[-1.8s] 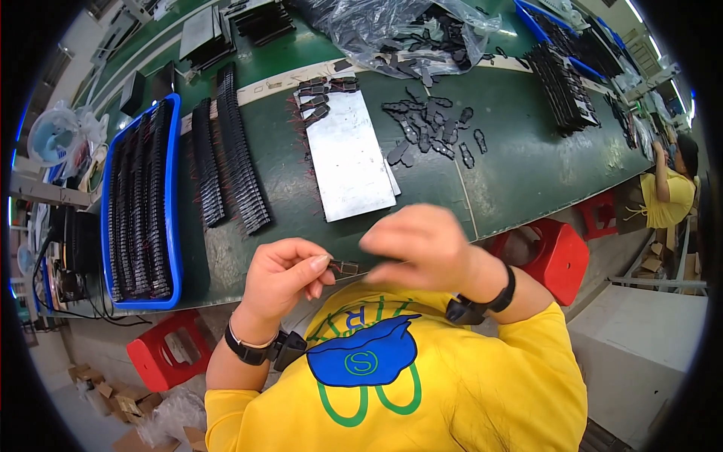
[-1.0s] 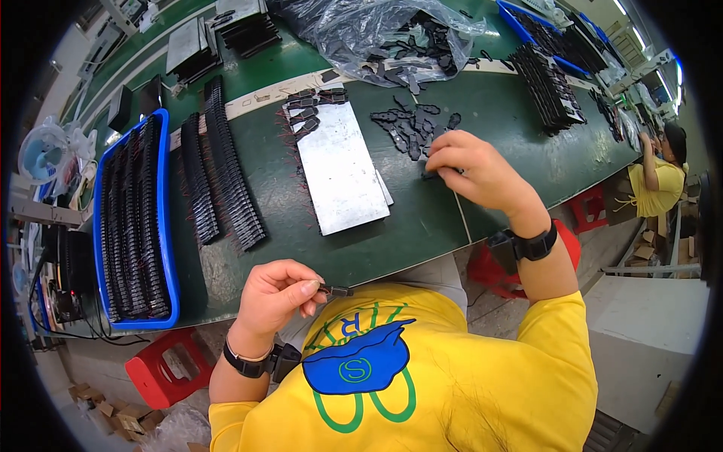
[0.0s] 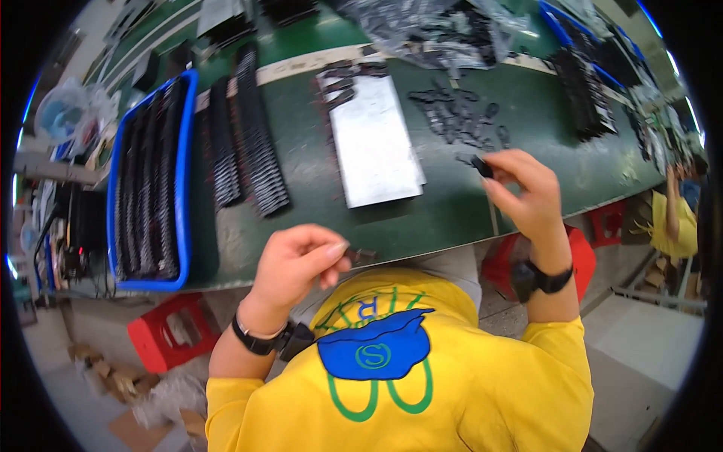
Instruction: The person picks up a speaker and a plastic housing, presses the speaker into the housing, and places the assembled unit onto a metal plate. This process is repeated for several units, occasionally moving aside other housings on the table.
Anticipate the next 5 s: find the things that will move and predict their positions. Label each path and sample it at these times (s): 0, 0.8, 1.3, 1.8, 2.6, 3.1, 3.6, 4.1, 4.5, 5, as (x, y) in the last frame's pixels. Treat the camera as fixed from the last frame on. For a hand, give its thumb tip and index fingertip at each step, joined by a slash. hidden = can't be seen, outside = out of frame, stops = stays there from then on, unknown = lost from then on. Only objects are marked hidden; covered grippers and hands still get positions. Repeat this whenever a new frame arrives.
black speaker piece with red wires: (361, 255) (364, 253) (365, 252) (364, 255) (358, 264) (362, 263) (352, 271) (334, 268) (238, 206) (236, 206)
black plastic housing: (481, 167) (366, 249) (367, 250) (368, 254) (360, 263) (364, 263) (352, 270) (333, 267) (237, 205) (236, 205)
left hand: (335, 246)/(343, 244) (346, 237)/(359, 236) (349, 248)/(357, 241) (347, 262)/(344, 248) (351, 275)/(349, 259) (351, 275)/(349, 259) (335, 278)/(343, 263) (322, 273)/(323, 257) (240, 220)/(236, 212) (250, 220)/(239, 203)
right hand: (487, 183)/(485, 165) (394, 255)/(385, 239) (391, 255)/(382, 239) (378, 258)/(374, 239) (372, 271)/(375, 259) (373, 270)/(375, 257) (371, 274)/(374, 265) (349, 270)/(348, 259) (391, 214)/(390, 204) (380, 101)/(374, 85)

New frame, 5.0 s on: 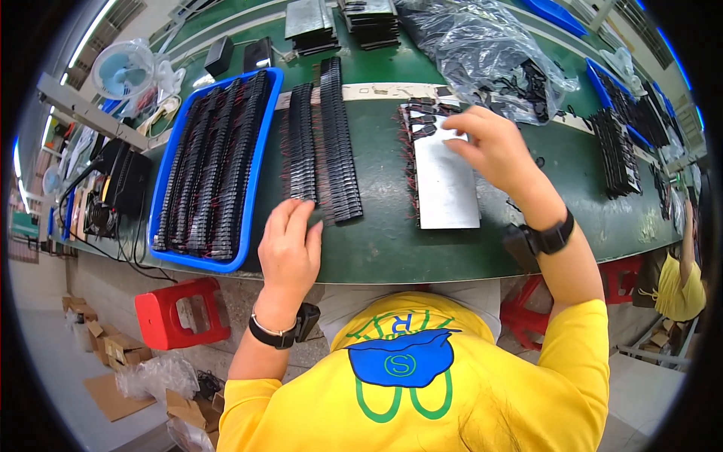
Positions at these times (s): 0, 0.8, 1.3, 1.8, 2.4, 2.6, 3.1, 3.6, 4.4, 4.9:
black speaker piece with red wires: (425, 132) (418, 250) (415, 260) (409, 258) (409, 262) (410, 264) (407, 273) (411, 267) (416, 263) (416, 264)
black plastic housing: (516, 205) (516, 205) (516, 205) (516, 205) (516, 205) (516, 205) (520, 207) (513, 205) (424, 263) (421, 263)
left hand: (315, 224)/(310, 205) (396, 250)/(400, 237) (399, 256)/(402, 248) (389, 258)/(396, 249) (392, 255)/(399, 254) (392, 255)/(399, 258) (377, 263)/(383, 263) (383, 257)/(387, 258) (396, 252)/(404, 254) (393, 253)/(405, 254)
right hand: (453, 142)/(450, 127) (425, 258)/(427, 243) (421, 268)/(420, 252) (422, 269)/(422, 259) (424, 270)/(423, 262) (422, 273)/(423, 262) (529, 217)/(534, 200) (520, 213)/(522, 197) (434, 272)/(436, 255) (432, 272)/(434, 255)

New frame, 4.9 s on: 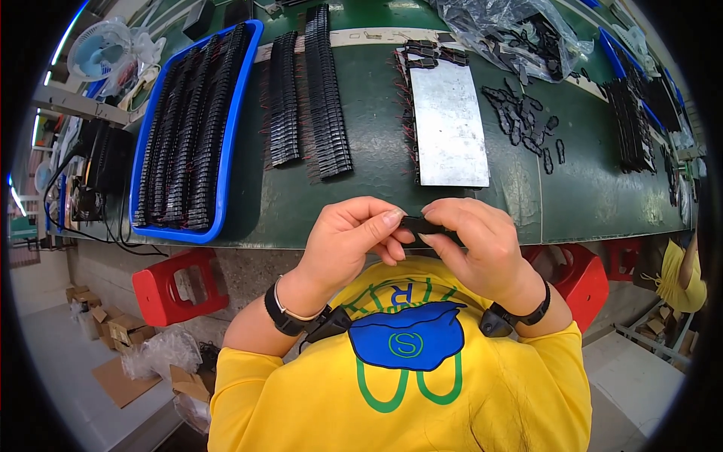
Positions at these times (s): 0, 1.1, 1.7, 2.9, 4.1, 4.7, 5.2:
black speaker piece with red wires: (415, 226) (410, 241) (409, 250) (390, 252) (287, 169) stops
black plastic housing: (420, 225) (413, 240) (410, 250) (391, 252) (287, 168) stops
black speaker piece with red wires: (423, 63) (423, 63) (423, 63) (423, 63) (423, 63) (424, 64) (423, 152)
left hand: (388, 213)/(402, 215) (385, 245)/(385, 233) (395, 253)/(391, 241) (377, 261)/(376, 245) (287, 177)/(283, 166) (329, 218)/(330, 214) (360, 224)/(363, 212)
right hand: (433, 236)/(436, 217) (418, 251)/(420, 229) (417, 255)/(426, 244) (398, 259)/(405, 244) (434, 252)/(449, 243) (442, 69)/(439, 53) (432, 166)/(428, 148)

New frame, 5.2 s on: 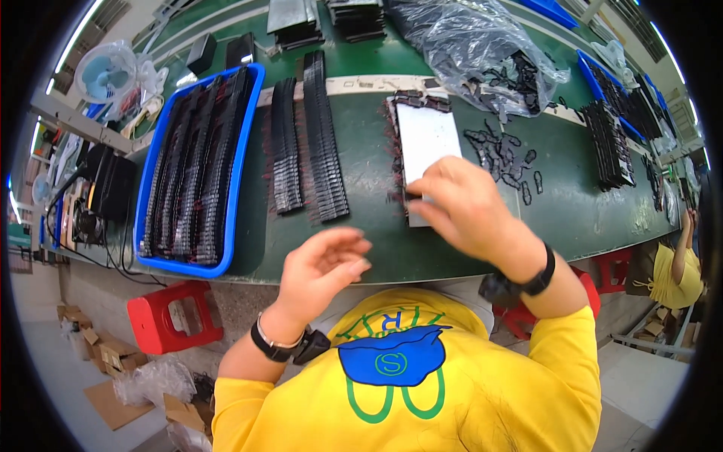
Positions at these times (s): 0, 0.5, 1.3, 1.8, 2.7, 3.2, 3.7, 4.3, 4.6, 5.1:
black speaker piece with red wires: (411, 195) (397, 254) (398, 258) (402, 258) (390, 276) (390, 276) (409, 256) (411, 256) (410, 257) (407, 263)
black plastic housing: hidden hidden hidden hidden (494, 171) (490, 192) (500, 206) (417, 256) (415, 255) (409, 261)
left hand: (357, 259)/(360, 249) (381, 250)/(385, 239) (381, 256)/(389, 244) (386, 248)/(393, 252) (367, 259)/(373, 262) (367, 259)/(374, 261) (382, 243)/(387, 248) (392, 245)/(401, 249) (390, 246)/(401, 249) (398, 264)/(403, 258)
right hand: (420, 207)/(416, 191) (405, 263)/(404, 244) (412, 267)/(412, 259) (418, 265)/(418, 260) (494, 178)/(501, 170) (493, 199)/(492, 180) (502, 220)/(501, 196) (429, 265)/(427, 247) (427, 265)/(427, 247) (424, 268)/(423, 251)

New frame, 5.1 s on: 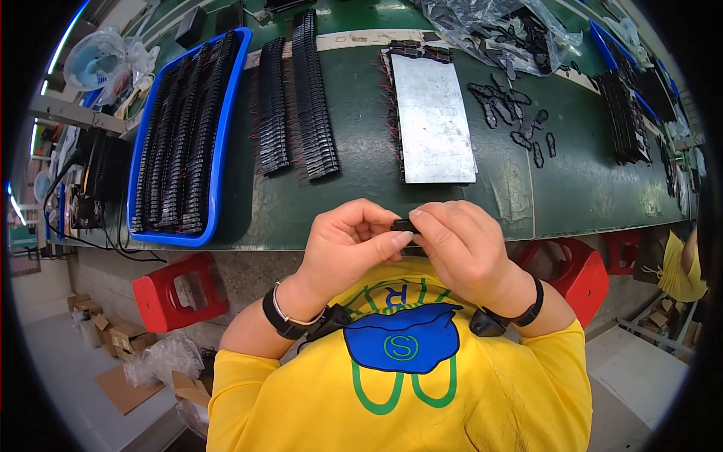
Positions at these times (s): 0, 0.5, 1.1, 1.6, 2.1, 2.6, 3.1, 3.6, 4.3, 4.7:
black speaker piece with red wires: (403, 228) (401, 243) (394, 242) (394, 242) (395, 241) (383, 242) (341, 209) (283, 177) (276, 176) (276, 176)
black plastic housing: (406, 226) (405, 242) (397, 241) (396, 242) (397, 241) (385, 241) (343, 209) (284, 175) (276, 175) (276, 175)
left hand: (393, 229)/(399, 223) (386, 250)/(388, 237) (394, 255)/(392, 231) (387, 252)/(384, 235) (388, 247)/(381, 235) (369, 252)/(367, 240) (331, 217)/(326, 209) (274, 189)/(270, 181) (296, 210)/(287, 198) (321, 221)/(317, 215)
right hand: (424, 234)/(420, 215) (412, 253)/(412, 230) (412, 245)/(415, 234) (407, 248)/(407, 232) (407, 245)/(407, 230) (395, 246)/(392, 229) (417, 240)/(414, 228) (444, 225)/(445, 219) (448, 56)/(447, 40) (445, 51)/(446, 41)

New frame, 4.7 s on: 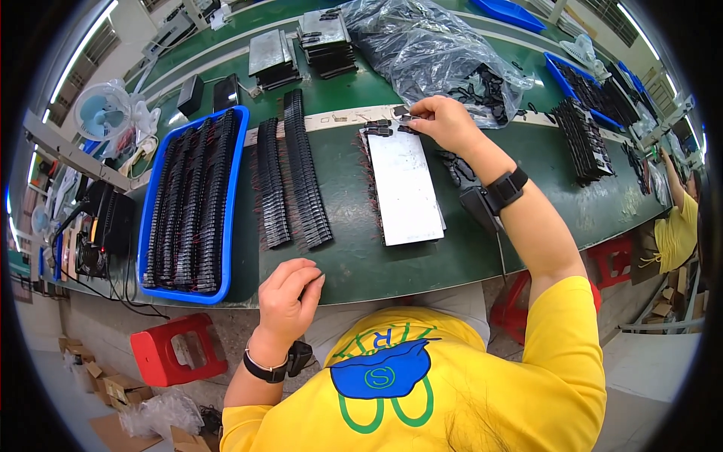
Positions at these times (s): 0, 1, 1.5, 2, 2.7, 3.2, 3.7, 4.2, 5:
black speaker piece with red wires: (407, 116) (392, 288) (385, 288) (387, 285) (384, 293) (378, 289) (378, 289) (384, 285) (392, 279)
black plastic housing: hidden hidden hidden hidden hidden (466, 162) (467, 167) (465, 190) (472, 202)
left hand: (319, 280)/(316, 275) (375, 288)/(378, 283) (369, 292)/(375, 285) (376, 275)/(381, 276) (360, 285)/(367, 288) (354, 282)/(360, 284) (356, 283)/(361, 285) unknown
right hand: (412, 122)/(413, 112) (396, 297)/(394, 280) (396, 299)/(395, 284) (400, 291)/(397, 283) (430, 263)/(434, 244) (467, 177)/(469, 162) (472, 176)/(473, 161) (471, 196)/(468, 183) (474, 216)/(471, 202)

